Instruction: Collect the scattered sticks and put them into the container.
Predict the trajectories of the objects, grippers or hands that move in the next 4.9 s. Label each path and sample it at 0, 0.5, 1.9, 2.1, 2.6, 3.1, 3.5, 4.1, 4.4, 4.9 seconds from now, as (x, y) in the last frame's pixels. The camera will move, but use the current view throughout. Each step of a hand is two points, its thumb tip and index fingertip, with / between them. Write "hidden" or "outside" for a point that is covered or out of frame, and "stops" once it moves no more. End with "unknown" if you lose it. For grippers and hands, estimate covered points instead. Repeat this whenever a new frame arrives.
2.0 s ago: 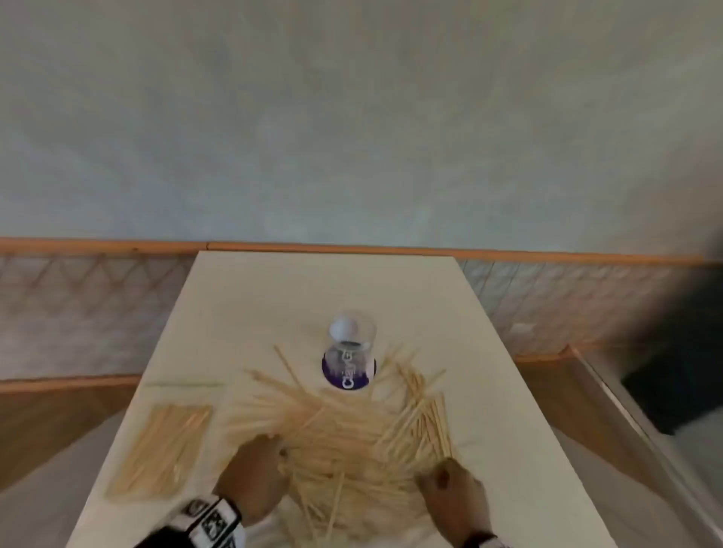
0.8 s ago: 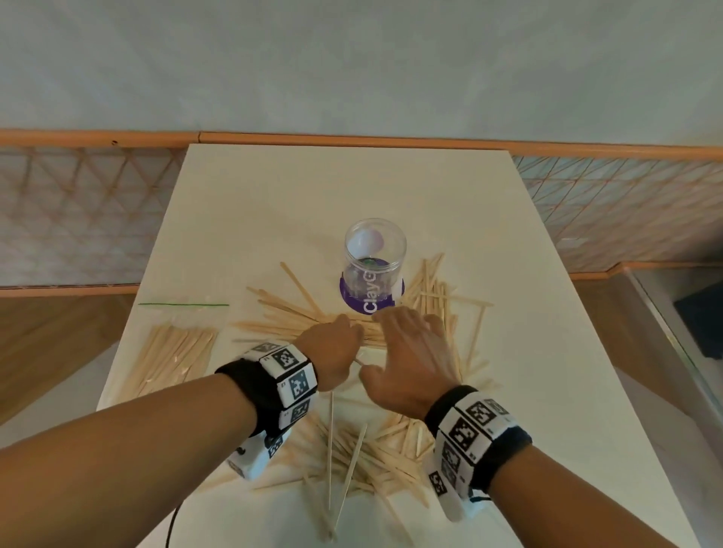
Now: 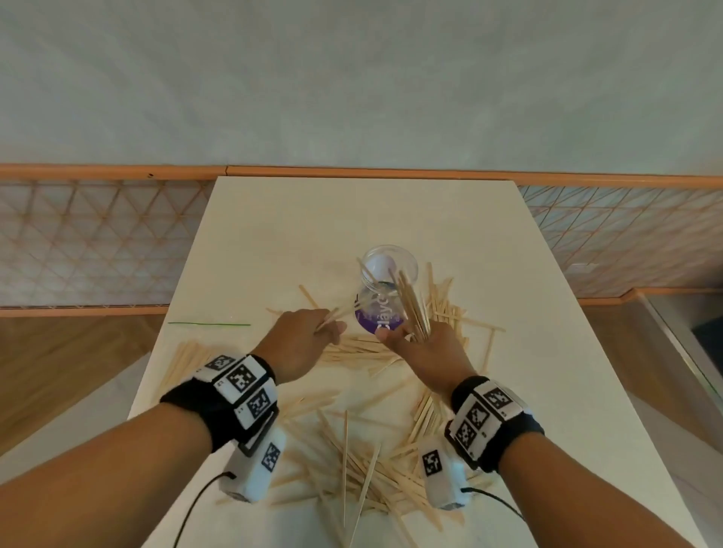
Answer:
bunch of wooden sticks: (413, 311) (418, 314) (388, 289) (418, 267) (391, 279) (390, 283) (428, 205) (389, 282) stops
bunch of wooden sticks: hidden hidden hidden hidden hidden hidden hidden (378, 466) (378, 466) (363, 443)
left hand: (342, 322)/(336, 344) (382, 346)/(355, 357) (392, 223)/(409, 211) (349, 243)/(373, 261) (358, 256)/(392, 306) (357, 262)/(379, 312) (375, 272)/(362, 240) (374, 277)/(362, 242) (352, 410)/(343, 377) (345, 456)/(348, 405)
right hand: (378, 329)/(396, 347) (391, 294)/(380, 319) (357, 290)/(361, 313) (385, 227)/(400, 264) (345, 252)/(357, 273) (365, 233)/(372, 276) (413, 145)/(417, 184) (395, 226)/(398, 232) (448, 321)/(452, 319) (355, 541)/(377, 446)

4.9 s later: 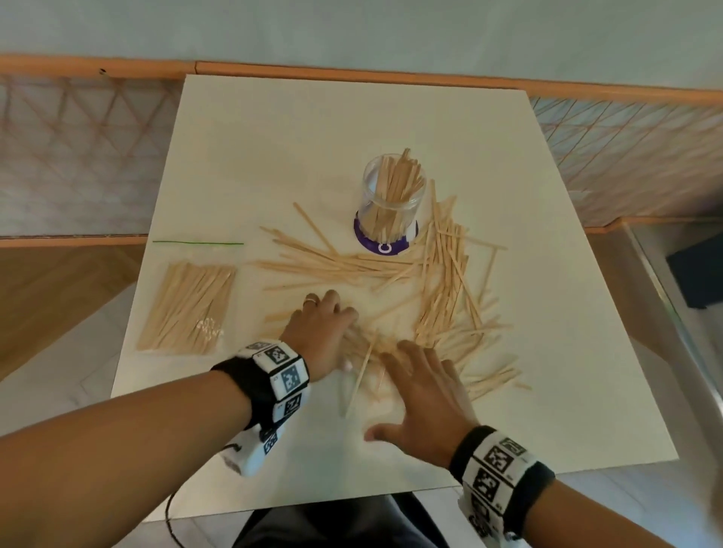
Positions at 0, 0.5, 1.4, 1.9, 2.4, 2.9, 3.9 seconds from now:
bunch of wooden sticks: (371, 353) (365, 331) (358, 307) (344, 308) (334, 304) (345, 267) (407, 188)
left hand: (351, 366)/(352, 320) (314, 348)/(309, 301) (330, 323)/(343, 317) (323, 318)/(336, 292) (330, 308)/(327, 289) (341, 272)/(341, 275) (371, 210)/(391, 205)
right hand: (365, 435)/(382, 357) (433, 345)/(460, 323) (364, 329)/(380, 304) (360, 327)/(360, 309) (342, 319)/(347, 305) (350, 268)/(361, 277) (376, 176)/(377, 220)

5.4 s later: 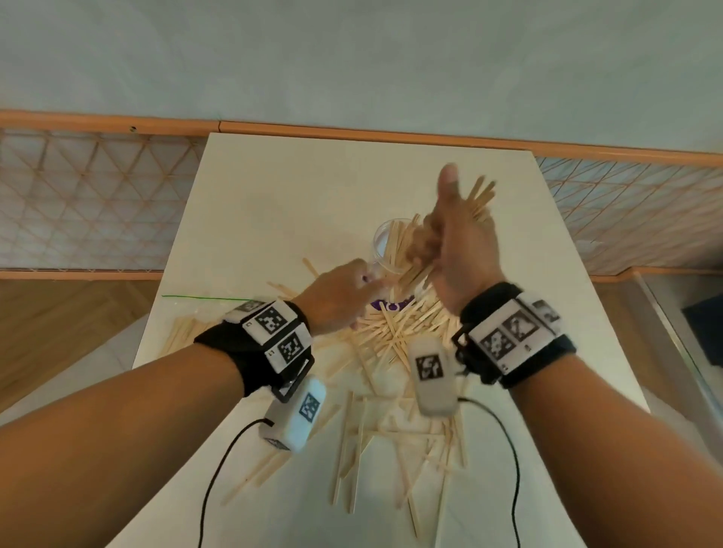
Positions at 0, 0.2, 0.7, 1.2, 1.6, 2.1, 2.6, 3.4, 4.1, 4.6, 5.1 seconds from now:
bunch of wooden sticks: (443, 237) (449, 197) (402, 256) hidden hidden hidden hidden hidden hidden hidden hidden
bunch of wooden sticks: hidden hidden hidden (418, 340) (418, 340) (409, 337) (407, 352) (405, 362) (382, 349) (380, 302) (412, 254)
left hand: (391, 276)/(384, 284) (385, 289)/(386, 248) (368, 309)/(365, 284) (302, 443)/(312, 423) (313, 341)/(305, 301) (352, 362)/(355, 336) (379, 379)/(373, 352) (406, 398)/(376, 350) (368, 354)/(365, 341) (367, 307)/(352, 308) (379, 238)/(404, 244)
right hand: (448, 169)/(450, 229) (468, 113)/(454, 174) (420, 199)/(427, 197) (421, 466)/(438, 459) (442, 367)/(449, 365) (433, 301)/(440, 278) (425, 313)/(423, 294) (419, 386)/(398, 329) (408, 346)/(394, 339) (386, 311)/(406, 308) (378, 276)/(391, 276)

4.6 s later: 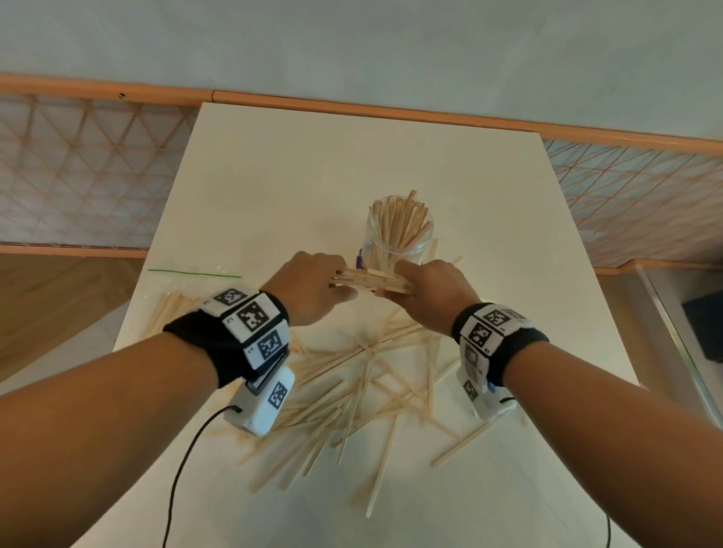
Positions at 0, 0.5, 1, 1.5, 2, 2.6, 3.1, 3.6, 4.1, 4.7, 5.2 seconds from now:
bunch of wooden sticks: (373, 280) (406, 228) (404, 227) (477, 160) (465, 189) (468, 185) (465, 190) (423, 245) (439, 202) (414, 251) (436, 238)
left hand: (359, 286)/(343, 287) (372, 211)/(398, 218) (390, 217)/(421, 203) (383, 233)/(394, 279) (381, 223)/(413, 279) (406, 235)/(433, 287) (426, 320)/(431, 288) (444, 185)/(448, 197) (411, 222)/(449, 260) (400, 248)/(410, 291) (378, 128)/(407, 166)
right hand: (379, 290)/(400, 289) (370, 251)/(384, 253) (372, 236)/(388, 261) (432, 130)/(448, 172) (420, 154)/(435, 199) (432, 152)/(433, 193) (404, 190)/(424, 243) (387, 259)/(398, 284) (375, 200)/(400, 240) (381, 201)/(399, 220) (393, 213)/(416, 251)

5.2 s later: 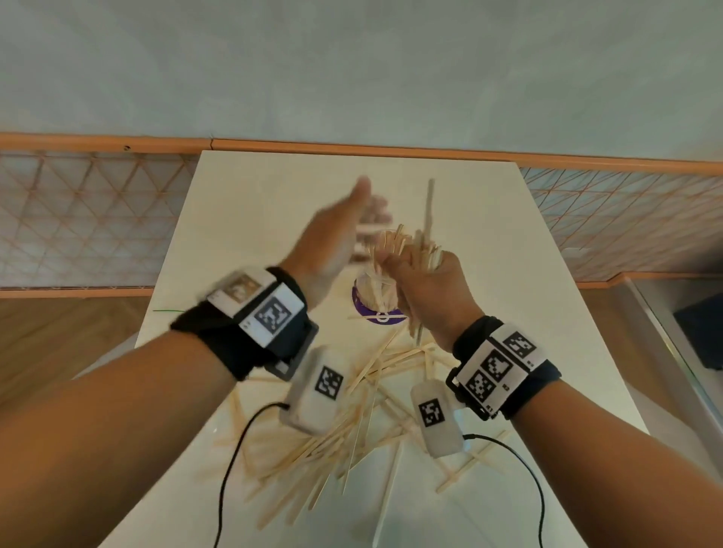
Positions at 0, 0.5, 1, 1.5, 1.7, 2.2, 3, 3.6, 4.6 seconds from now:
bunch of wooden sticks: (423, 271) (442, 230) (392, 260) (390, 257) hidden hidden hidden hidden hidden
bunch of wooden sticks: (345, 424) (345, 424) (345, 424) (345, 424) (345, 424) (345, 424) (346, 419) (353, 408) (355, 390)
left hand: (364, 180)/(392, 208) (389, 224)/(386, 201) (383, 300)/(387, 260) (321, 345)/(318, 302) (352, 348)/(350, 300) (300, 371)/(293, 327) (308, 440)/(275, 397) (362, 484)/(327, 388) (317, 424)/(299, 371)
right hand: (382, 250)/(405, 283) (431, 163)/(437, 201) (377, 217)/(388, 231) (438, 285)/(426, 259) (415, 319)/(407, 301) (476, 378)/(483, 354) (441, 453)/(437, 435) (368, 449)/(376, 429) (394, 397)/(412, 339)

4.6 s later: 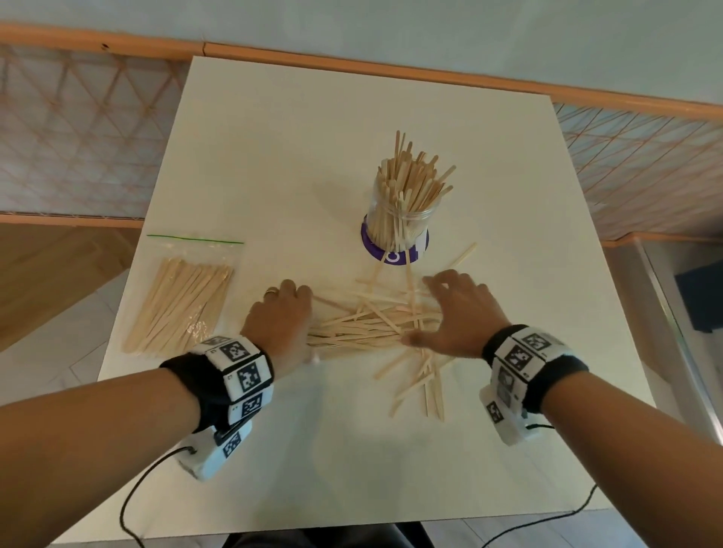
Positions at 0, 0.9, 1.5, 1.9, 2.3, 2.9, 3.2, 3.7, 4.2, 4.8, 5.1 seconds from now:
bunch of wooden sticks: (364, 325) (323, 330) (337, 270) (386, 202) (489, 131) (493, 141) (464, 181) (456, 190) (534, 100) (435, 203) (430, 213)
left hand: (322, 357)/(304, 306) (324, 332)/(312, 321) (336, 257)/(310, 273) (324, 125)/(333, 178) (381, 207)/(391, 255) (394, 210)/(416, 287) (403, 197)/(418, 252) (425, 261)/(422, 249) (386, 191)/(439, 268) (402, 231)/(412, 270) (409, 217)/(419, 263)
right hand: (402, 336)/(423, 280) (334, 340)/(334, 322) (334, 269)/(350, 276) (362, 197)/(378, 236) (435, 88)/(469, 161) (416, 116)/(463, 170) (406, 146)/(431, 195) (425, 145)/(435, 184) (466, 70)/(491, 144) (389, 180)/(399, 206) (374, 203)/(392, 239)

